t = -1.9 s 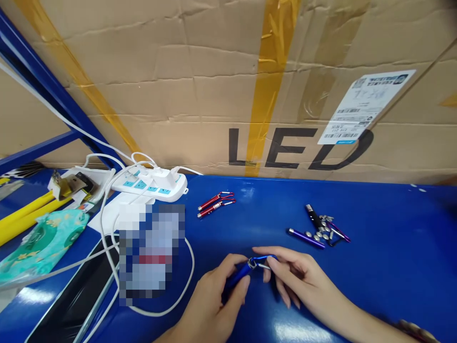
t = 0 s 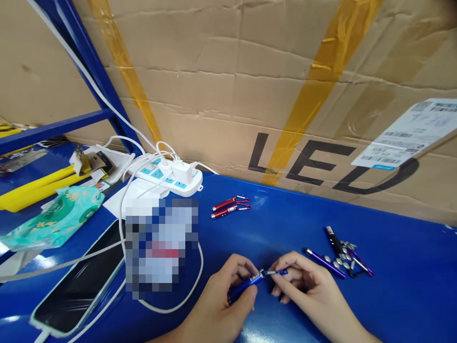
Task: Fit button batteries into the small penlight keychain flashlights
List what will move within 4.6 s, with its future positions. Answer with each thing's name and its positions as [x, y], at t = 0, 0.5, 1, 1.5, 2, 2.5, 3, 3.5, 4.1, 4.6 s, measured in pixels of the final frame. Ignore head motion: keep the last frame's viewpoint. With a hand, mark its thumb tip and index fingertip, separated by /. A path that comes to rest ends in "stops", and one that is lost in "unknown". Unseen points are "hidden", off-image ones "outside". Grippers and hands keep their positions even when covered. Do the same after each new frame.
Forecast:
blue penlight: [244, 286] [223, 271] hidden hidden hidden [239, 273] [243, 273] [264, 291] [327, 289] [332, 244]
blue carabiner clip: [277, 272] [252, 274] [245, 269] [239, 270] [240, 266] [241, 244] [326, 221] [375, 261] stops
left hand: [260, 285]/[258, 277] [246, 254]/[231, 269] [239, 257]/[236, 277] [241, 259]/[239, 279] [244, 263]/[239, 273] [253, 267]/[250, 259] [260, 271]/[253, 256] [285, 294]/[286, 287] [335, 284]/[330, 300] [340, 246]/[347, 252]
right hand: [268, 274]/[272, 274] [242, 276]/[242, 271] [246, 270]/[232, 255] [249, 269]/[236, 256] [254, 266]/[243, 266] [258, 254]/[247, 252] [355, 228]/[348, 236] [327, 257]/[315, 257] [368, 293]/[335, 280] [390, 241]/[384, 246]

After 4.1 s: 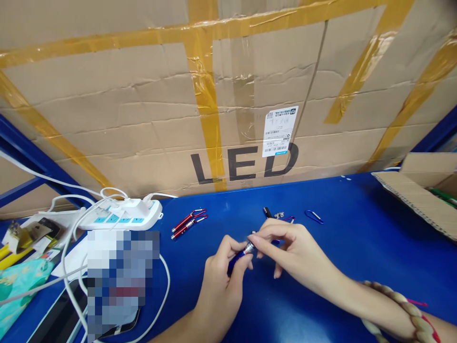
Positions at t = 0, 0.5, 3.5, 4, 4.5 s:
blue penlight: [239, 255] [258, 222] [251, 237] stops
red penlight: [183, 230] [183, 230] [181, 232] [194, 275] [207, 278]
red carabiner clip: [201, 219] [201, 219] hidden [209, 269] [217, 273]
left hand: [247, 250]/[246, 263] [262, 221]/[268, 224] unknown
right hand: [247, 244]/[244, 247] [291, 204]/[291, 209] [188, 231]/[188, 229] [191, 280]/[188, 277] [195, 291]/[196, 293]

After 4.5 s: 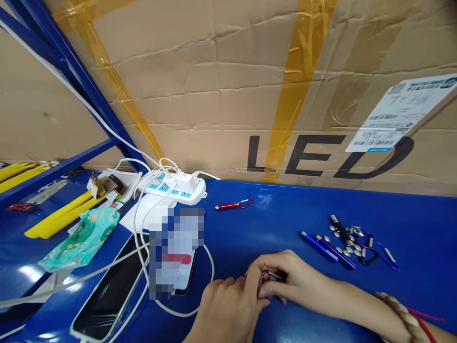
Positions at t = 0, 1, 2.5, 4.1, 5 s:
red penlight: [263, 276] [246, 262] [247, 264] [290, 302] [291, 308]
red carabiner clip: [276, 275] [265, 258] [257, 265] [363, 229] [379, 249]
left hand: [257, 290]/[257, 281] [255, 257]/[255, 262] [252, 256]/[246, 283] [310, 305]/[302, 308] [309, 314]/[311, 316]
right hand: [254, 288]/[252, 288] [260, 261]/[244, 247] [267, 274]/[248, 253] [365, 225]/[343, 217] [342, 286]/[322, 276]

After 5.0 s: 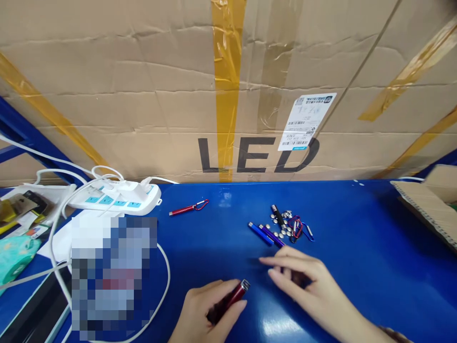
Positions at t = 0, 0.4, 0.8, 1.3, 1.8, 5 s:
red penlight: [230, 299] [249, 307] [265, 288] [273, 229] [264, 225] hidden
right hand: [266, 268]/[256, 263] [255, 295]/[251, 300] [284, 269]/[280, 279] [303, 229]/[296, 227] [317, 218]/[307, 215] [202, 238]/[197, 220]

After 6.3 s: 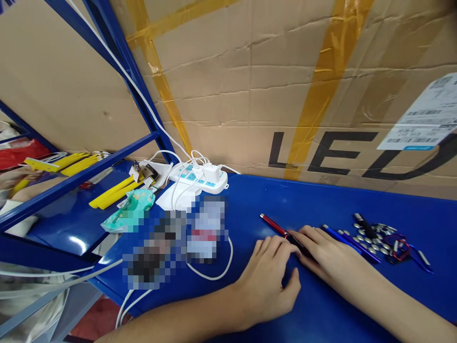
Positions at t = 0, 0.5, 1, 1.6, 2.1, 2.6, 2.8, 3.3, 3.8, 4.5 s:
red penlight with carabiner: [278, 229] [274, 227] [271, 223] [285, 239] [290, 256] [289, 267] [290, 275] [283, 263] [287, 248] [310, 241]
left hand: [293, 271]/[303, 259] [303, 291]/[312, 280] [297, 283]/[308, 280] [278, 253]/[283, 241] [283, 262]/[289, 255] [295, 284]/[283, 272] [301, 287]/[283, 281] [287, 283]/[282, 273] [271, 253]/[281, 247] [291, 251]/[310, 237]
right hand: [299, 243]/[289, 234] [291, 243]/[283, 232] [290, 232]/[280, 229] [290, 234]/[271, 229] [290, 245]/[274, 253] [289, 245]/[281, 255] [284, 254]/[279, 261] [288, 242]/[283, 257] [308, 244]/[287, 242] [326, 252]/[304, 249]

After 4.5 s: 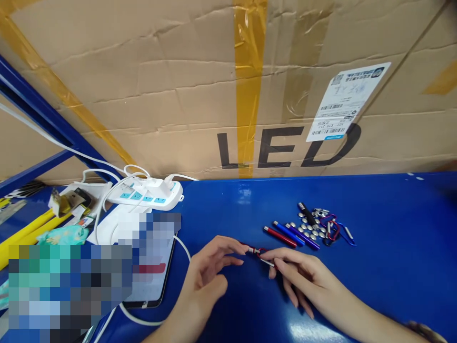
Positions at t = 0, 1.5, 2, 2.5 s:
red penlight with carabiner: [256, 252] [244, 255] stops
left hand: [232, 278]/[247, 257] [227, 321]/[211, 308] [225, 312]/[211, 300] [234, 268]/[203, 289]
right hand: [271, 261]/[256, 258] [269, 275]/[257, 275] [268, 275]/[257, 277] [265, 272]/[256, 278]

